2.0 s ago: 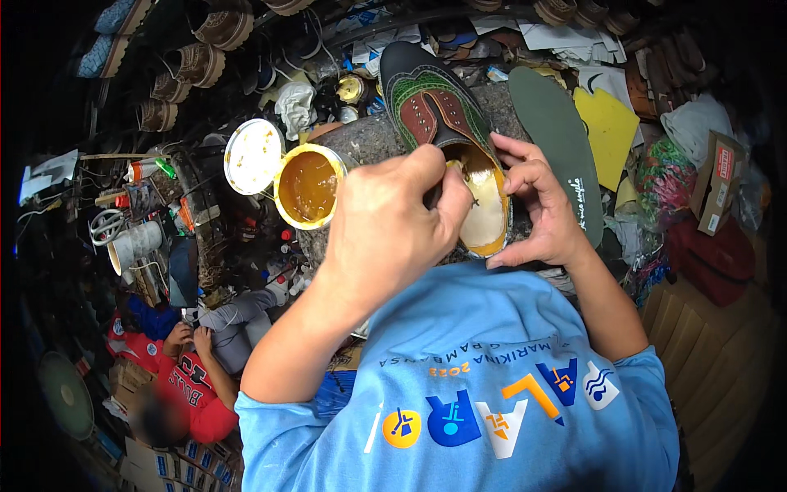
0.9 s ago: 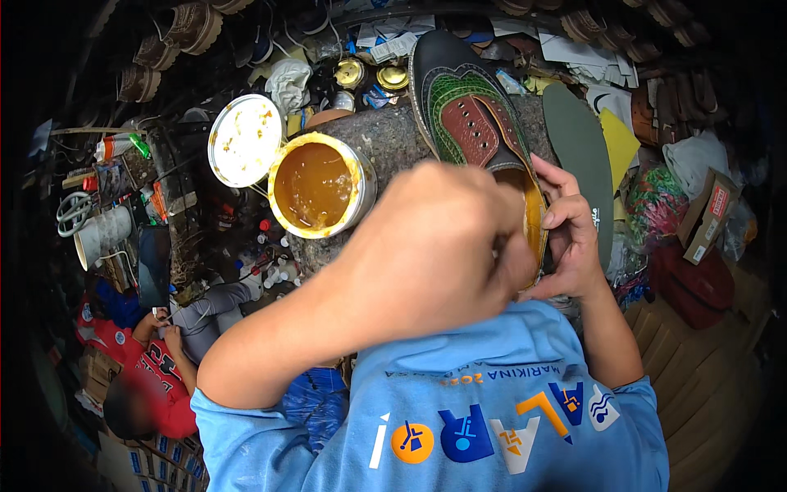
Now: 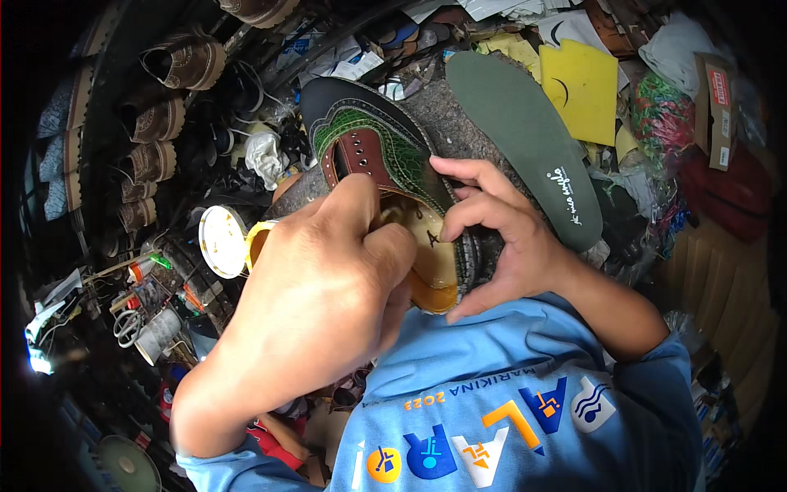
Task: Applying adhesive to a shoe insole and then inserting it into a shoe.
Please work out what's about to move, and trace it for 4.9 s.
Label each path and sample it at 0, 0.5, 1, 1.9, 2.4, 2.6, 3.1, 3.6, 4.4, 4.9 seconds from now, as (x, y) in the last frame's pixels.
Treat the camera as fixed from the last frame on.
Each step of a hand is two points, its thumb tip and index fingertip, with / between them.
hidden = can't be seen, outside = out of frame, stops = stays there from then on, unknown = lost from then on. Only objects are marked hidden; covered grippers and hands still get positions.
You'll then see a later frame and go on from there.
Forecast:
green and brown brogue shoe: (387, 184) (369, 199) (348, 168) (383, 196) (376, 177) (391, 182) (371, 155) (377, 167) (391, 178) (394, 192)
yellow-handled glue brush: hidden (383, 278) (381, 269) (376, 252) hidden hidden hidden hidden hidden (442, 273)
left hand: (373, 283)/(403, 255) (398, 321)/(396, 310) (397, 225)/(386, 218) (396, 278)/(389, 277) (381, 211)/(377, 209) (374, 203)/(375, 213) (402, 231)/(390, 221) (404, 273)/(399, 271) (395, 186)/(396, 194) (442, 249)/(415, 251)
right hand: (454, 316)/(450, 237) (400, 200)/(362, 160) (361, 167)/(346, 158) (345, 181)/(344, 160) (349, 174)/(353, 157) (345, 179)/(352, 160) (374, 147)/(371, 137) (381, 144)/(379, 134) (358, 167)/(360, 157) (351, 180)/(353, 164)

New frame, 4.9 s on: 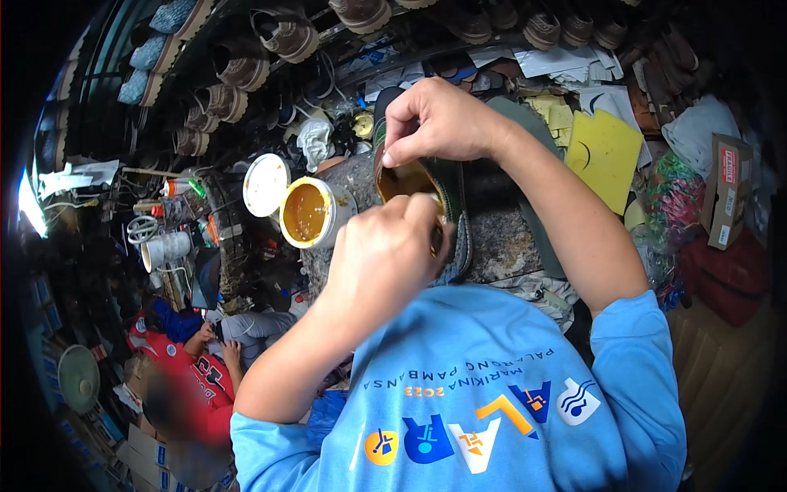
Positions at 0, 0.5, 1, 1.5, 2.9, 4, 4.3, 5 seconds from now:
green and brown brogue shoe: (418, 182) (422, 199) (420, 194) (410, 184) (444, 192) (475, 207) (436, 150) (474, 208)
yellow-handled glue brush: (435, 234) (412, 244) (233, 290) (288, 219) stops
dark green insole: (535, 166) (535, 166) (535, 166) (535, 166) (302, 144) (369, 162) (384, 173) (352, 125)
left hand: (441, 229)/(420, 222) (415, 254)/(407, 259) (188, 344)/(188, 304) (263, 246)/(283, 242) (215, 188)/(308, 103) (392, 224)/(399, 209) (420, 244)/(417, 232) (398, 201)/(419, 174)
right hand: (390, 161)/(395, 152) (384, 165)/(388, 155) (391, 159)/(392, 153) (474, 169)/(470, 134) (478, 277)/(498, 227) (479, 279)/(509, 234) (479, 281)/(506, 233) (482, 275)/(489, 270)

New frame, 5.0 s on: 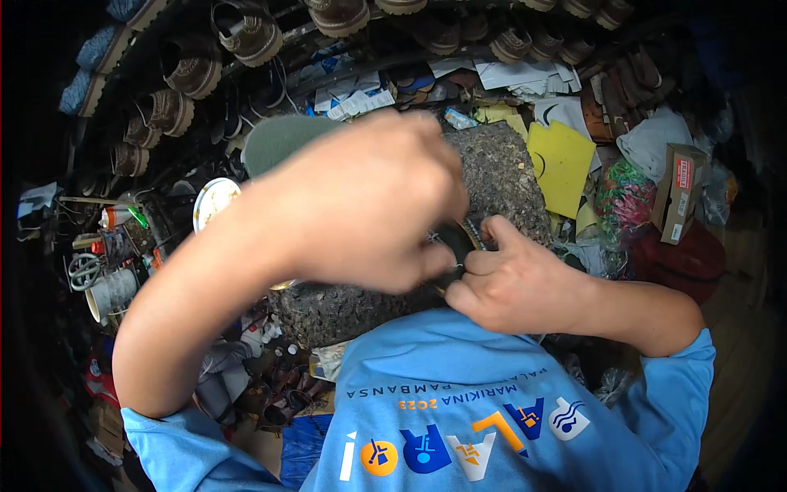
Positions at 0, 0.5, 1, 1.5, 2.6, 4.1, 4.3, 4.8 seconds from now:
green and brown brogue shoe: (461, 234) (386, 164) (366, 178) (376, 166) (375, 168) (366, 171) (384, 165) (372, 174)
dark green insole: (322, 141) (348, 194) (361, 261) (365, 206) (362, 206) (336, 208) (355, 175) (370, 214)
left hand: (401, 239)/(426, 209) (288, 173)/(343, 151) (313, 361)/(388, 322) (323, 230)/(367, 197) (328, 316)/(383, 201) (376, 286)/(390, 206) (418, 251)/(403, 116) (336, 261)/(392, 241)
right hand: (478, 302)/(485, 297) (402, 299)/(410, 297) (387, 290)/(382, 277) (396, 287)/(399, 278) (400, 286)/(399, 276) (386, 294)/(382, 281) (386, 288)/(387, 277) (392, 280)/(391, 268)

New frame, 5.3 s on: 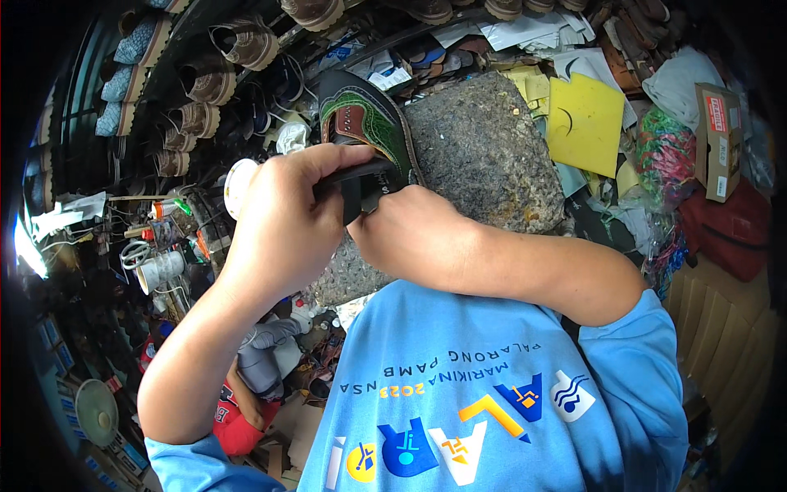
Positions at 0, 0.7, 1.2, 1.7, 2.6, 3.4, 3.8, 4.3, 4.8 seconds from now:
green and brown brogue shoe: (366, 141) (364, 142) (367, 145) (371, 132) (364, 135) (364, 134) (368, 130) (377, 139) (388, 130)
left hand: (324, 198)/(356, 163) (320, 201)/(316, 190) (282, 186)/(298, 159) (372, 193)/(367, 189) (379, 186)/(376, 186) unknown
right hand: (372, 238)/(378, 231) (374, 242)/(374, 234) (374, 238)/(374, 226) (383, 233)/(380, 223) (386, 240)/(381, 227) (405, 230)/(395, 224) (399, 240)/(392, 233) (396, 245)/(391, 239) (403, 242)/(394, 228)

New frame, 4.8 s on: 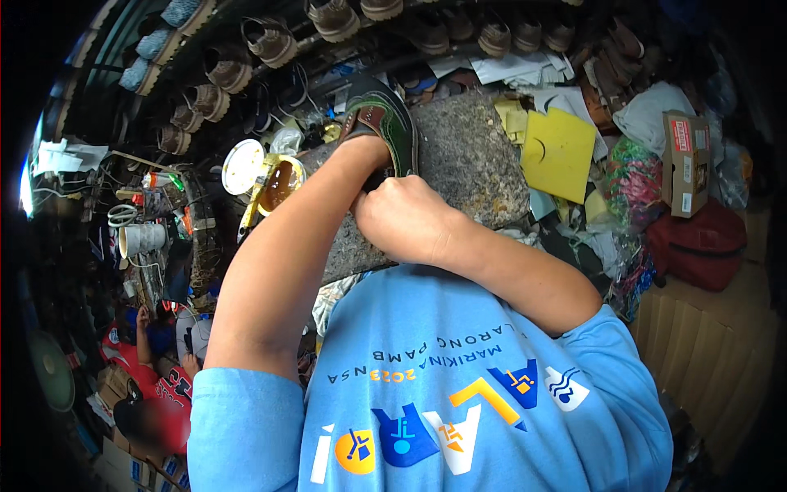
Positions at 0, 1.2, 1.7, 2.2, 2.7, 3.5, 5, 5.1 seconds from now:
left hand: (378, 178)/(371, 180) (377, 173)/(371, 174) (381, 181)/(375, 181) (379, 165)/(372, 166) (375, 165)/(369, 166) (378, 165)/(372, 165) (370, 183)/(366, 183) (363, 188)/(365, 186)
right hand: (384, 226)/(377, 214) (380, 223)/(378, 220) (381, 233)/(380, 231) (377, 219)/(376, 217) (369, 221)/(368, 218) (368, 229)/(368, 227) (378, 227)/(370, 212) (377, 226)/(369, 210)

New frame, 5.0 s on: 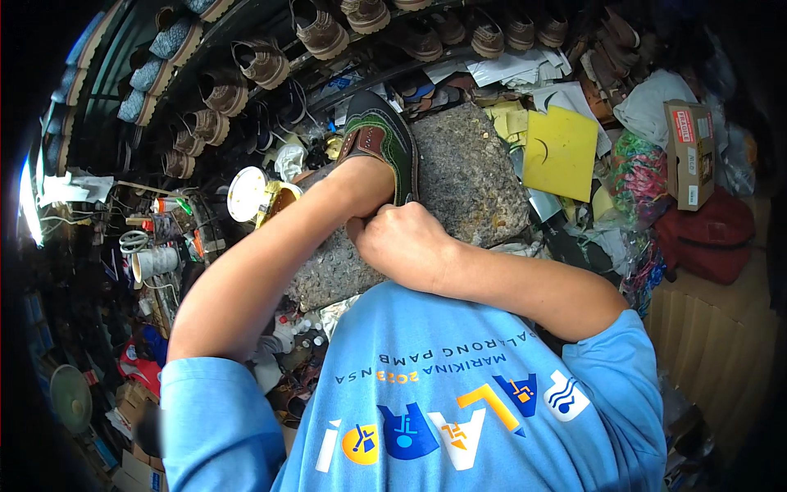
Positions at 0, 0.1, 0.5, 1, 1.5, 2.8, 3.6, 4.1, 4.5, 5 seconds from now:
green and brown brogue shoe: (379, 150) (372, 152) (359, 166) (354, 162) (376, 156) (370, 159) (334, 163) (369, 171) (375, 171) (372, 177)
yellow-handled glue brush: (264, 209) (264, 209) (264, 209) (264, 209) (264, 209) (264, 209) (264, 209) (264, 209) (264, 209) (208, 227)
dark green insole: hidden hidden (365, 196) (371, 181) (394, 159) (376, 186) (347, 185) (390, 192) (397, 191) (387, 203)
left hand: (370, 199)/(366, 198) (362, 205)/(364, 203) (315, 211)/(319, 191) (389, 248)/(386, 225) (405, 251)/(406, 249) (357, 230)/(367, 200) (289, 243)/(313, 189) (236, 248)/(228, 229) (284, 266)/(253, 225) (192, 240)/(193, 233)
right hand: (379, 243)/(371, 229) (378, 242)/(369, 228) (405, 226)/(399, 214) (416, 233)/(398, 218) (411, 201)/(412, 192) (396, 248)/(398, 248) (353, 259)/(342, 225) (423, 268)/(414, 235) (411, 266)/(413, 237) (381, 165)/(364, 147)

